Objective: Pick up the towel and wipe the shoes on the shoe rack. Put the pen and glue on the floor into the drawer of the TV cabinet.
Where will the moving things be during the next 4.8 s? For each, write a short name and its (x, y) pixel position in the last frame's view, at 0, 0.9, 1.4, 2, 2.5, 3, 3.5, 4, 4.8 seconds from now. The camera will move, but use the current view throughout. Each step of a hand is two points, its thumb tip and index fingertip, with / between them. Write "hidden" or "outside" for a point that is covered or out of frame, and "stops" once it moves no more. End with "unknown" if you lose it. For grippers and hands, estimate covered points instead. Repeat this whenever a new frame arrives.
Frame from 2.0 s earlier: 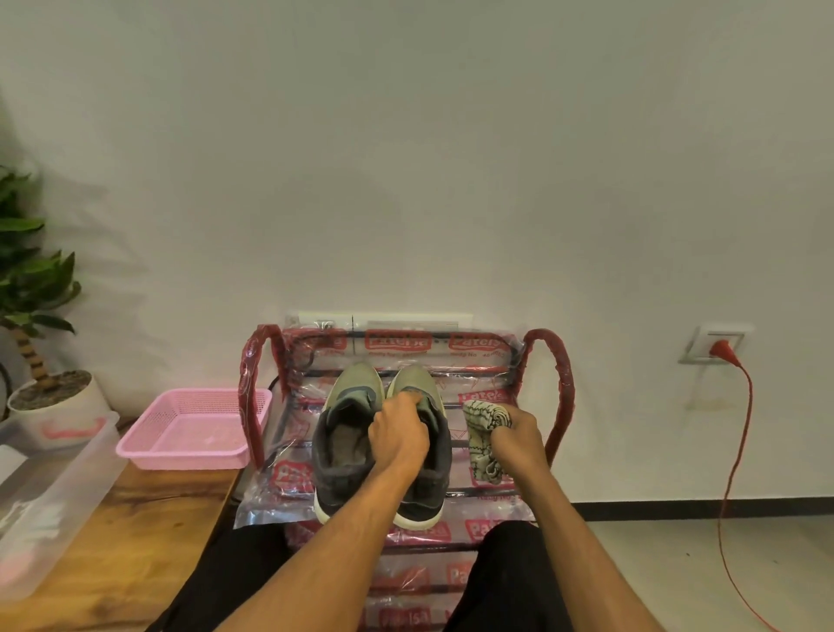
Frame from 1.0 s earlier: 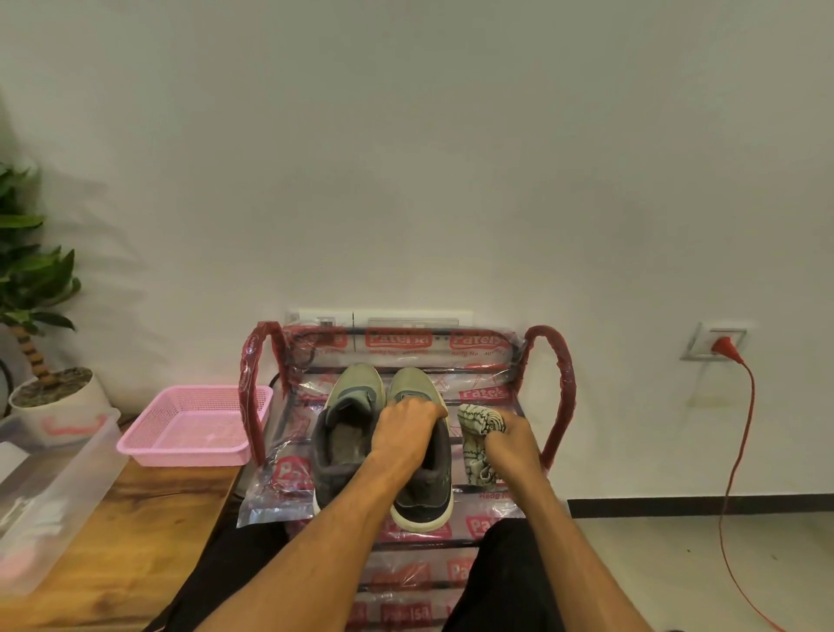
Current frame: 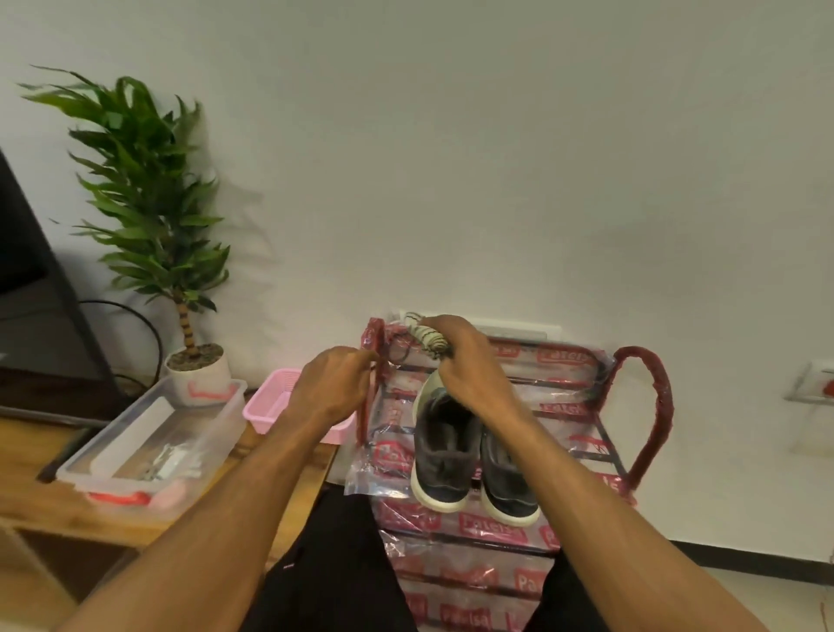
checked cloth towel: (427, 337) (297, 368) (310, 406) (310, 406) (320, 409) (320, 409) (320, 409) (320, 409) hidden
left hand: (372, 365)/(377, 351) (269, 423)/(277, 396) (288, 429)/(294, 404) (288, 435)/(296, 404) (280, 415)/(290, 385) (306, 383)/(316, 356) (452, 347)/(460, 333) (656, 435)/(661, 424) outside
right hand: (449, 359)/(424, 320) (316, 375)/(299, 362) (315, 421)/(320, 409) (314, 416)/(321, 405) (312, 406)/(305, 394) (348, 367)/(339, 355) (481, 340)/(467, 330) (695, 421)/(682, 405) outside

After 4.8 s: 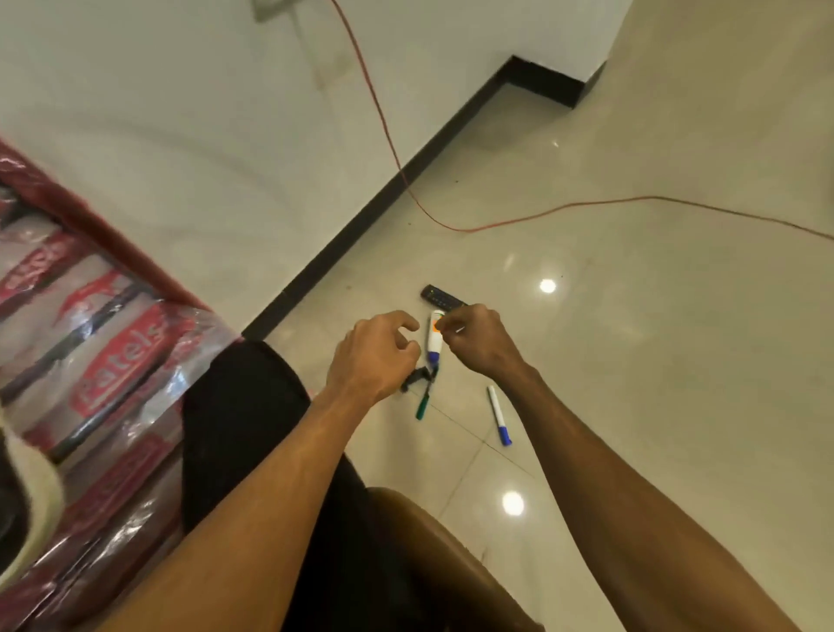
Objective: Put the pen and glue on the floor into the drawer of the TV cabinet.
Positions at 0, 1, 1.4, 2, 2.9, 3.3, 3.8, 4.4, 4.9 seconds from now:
white marker with blue cap: (499, 416) (499, 416) (499, 416) (495, 408) (415, 348) stops
green pen: (426, 395) (426, 395) (426, 395) (426, 395) (426, 395) (430, 388) (441, 387) (426, 343) (431, 344)
left hand: (414, 339)/(417, 320) (453, 380)/(453, 359) (469, 380)/(466, 362) (459, 366)/(460, 350) (420, 330)/(423, 331) (424, 343)/(424, 335) (425, 345)/(422, 332) (425, 338)/(424, 332) (435, 338)/(433, 336)
right hand: (455, 337)/(437, 332) (481, 408)/(476, 400) (501, 412)/(502, 405) (501, 415)/(501, 410) (434, 363)/(435, 359) (427, 388)/(439, 388) (437, 384)/(443, 390) (425, 347)/(427, 347) (436, 350)/(434, 346)

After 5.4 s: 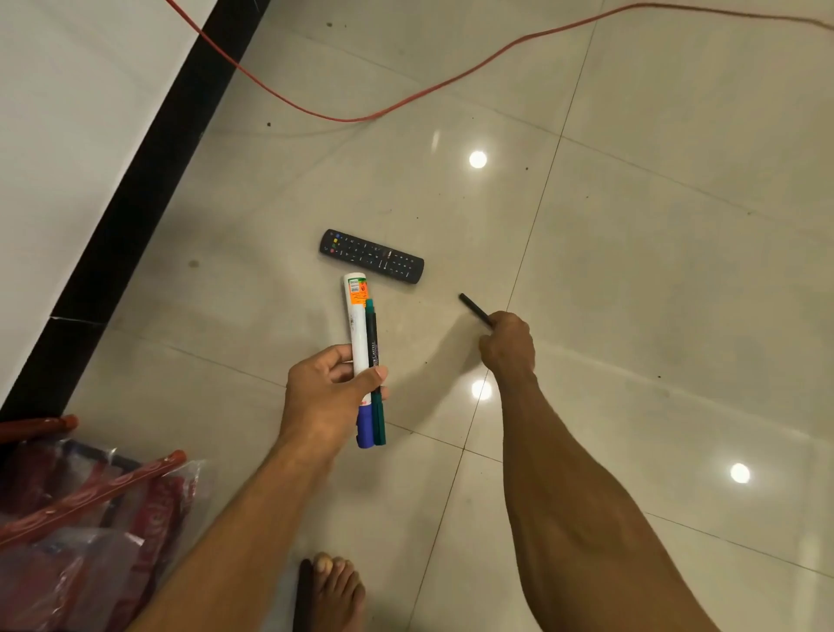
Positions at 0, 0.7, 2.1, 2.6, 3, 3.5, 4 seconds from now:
white marker with blue cap: (362, 371) (342, 366) hidden hidden hidden hidden hidden
green pen: (375, 371) (354, 365) hidden hidden hidden hidden hidden
black pen: (486, 318) (458, 345) hidden hidden hidden hidden hidden
left hand: (384, 368)/(372, 353) (365, 362)/(354, 344) unknown
right hand: (496, 344)/(487, 328) (470, 362)/(463, 359) unknown

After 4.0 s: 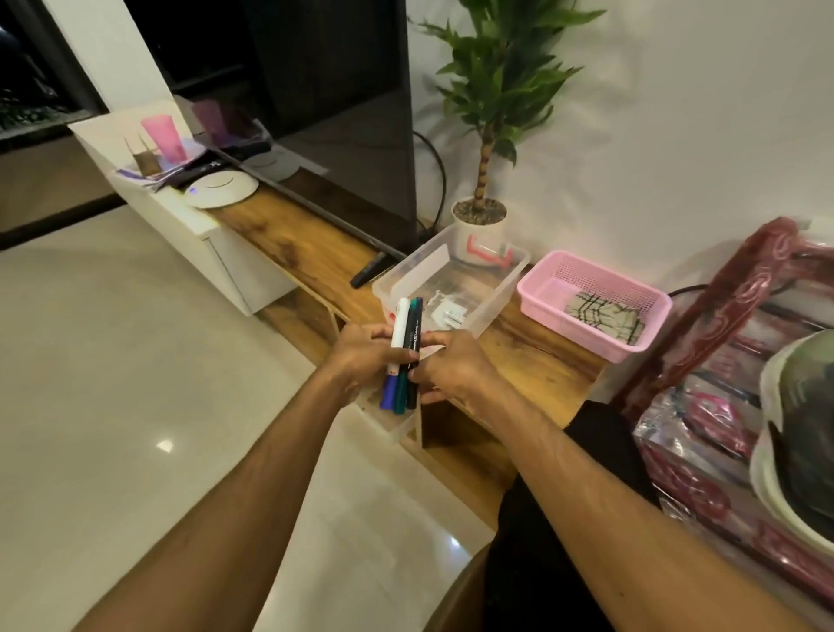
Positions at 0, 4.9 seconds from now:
right hand: (409, 375)/(414, 340) outside

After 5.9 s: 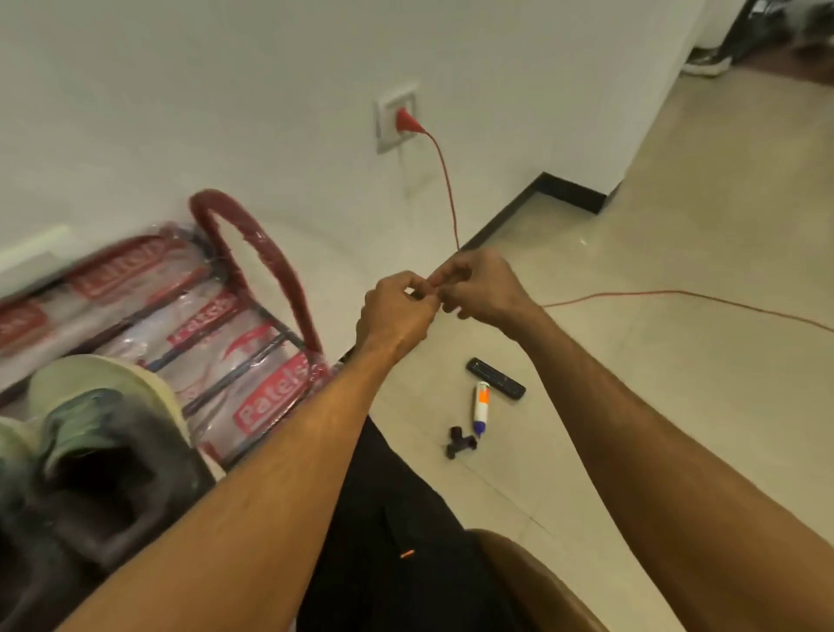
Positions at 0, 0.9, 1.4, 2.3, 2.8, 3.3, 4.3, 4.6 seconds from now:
black phone clamp mount: (460, 443) (460, 443) (460, 439) (455, 423) (436, 387) (440, 385) (445, 374) (437, 375)
left hand: (440, 293)/(440, 291) (463, 405)/(467, 397) (453, 403)/(454, 393) (445, 392)/(446, 387) (452, 386)/(443, 386) (451, 382)/(445, 385) (455, 372)/(446, 372) (448, 374)/(441, 373)
right hand: (439, 295)/(432, 288) (486, 421)/(480, 412) (471, 440)/(469, 425) (472, 421)/(465, 416) (451, 390)/(446, 382) (458, 393)/(457, 379) (474, 412)/(487, 409) (479, 403)/(486, 403)

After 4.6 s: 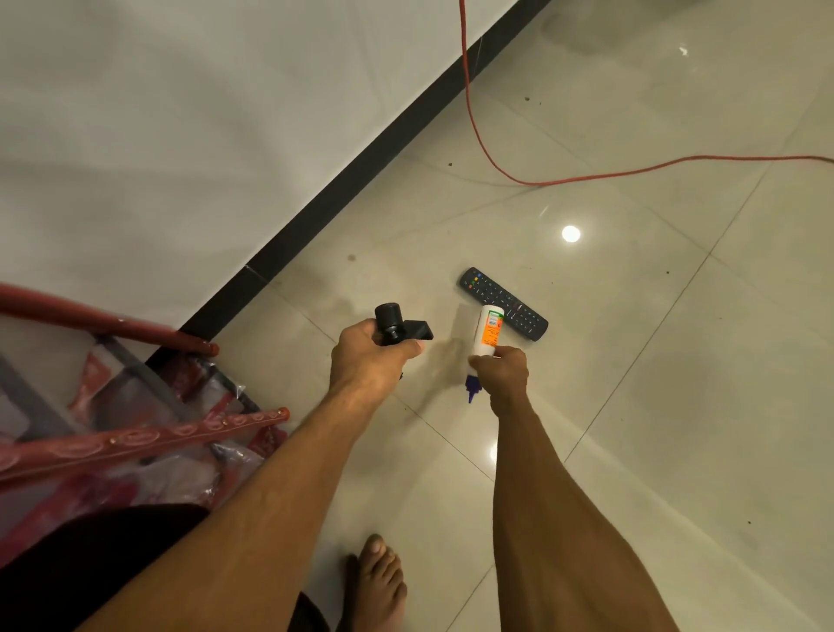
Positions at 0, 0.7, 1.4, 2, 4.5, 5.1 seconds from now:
white glue bottle with orange label and blue nozzle: (483, 347) (424, 362) hidden hidden outside hidden
black phone clamp mount: (401, 330) (154, 426) hidden hidden outside outside
left hand: (419, 340)/(407, 334) (305, 369)/(249, 304) unknown
right hand: (472, 358)/(485, 353) (395, 339)/(429, 305) unknown

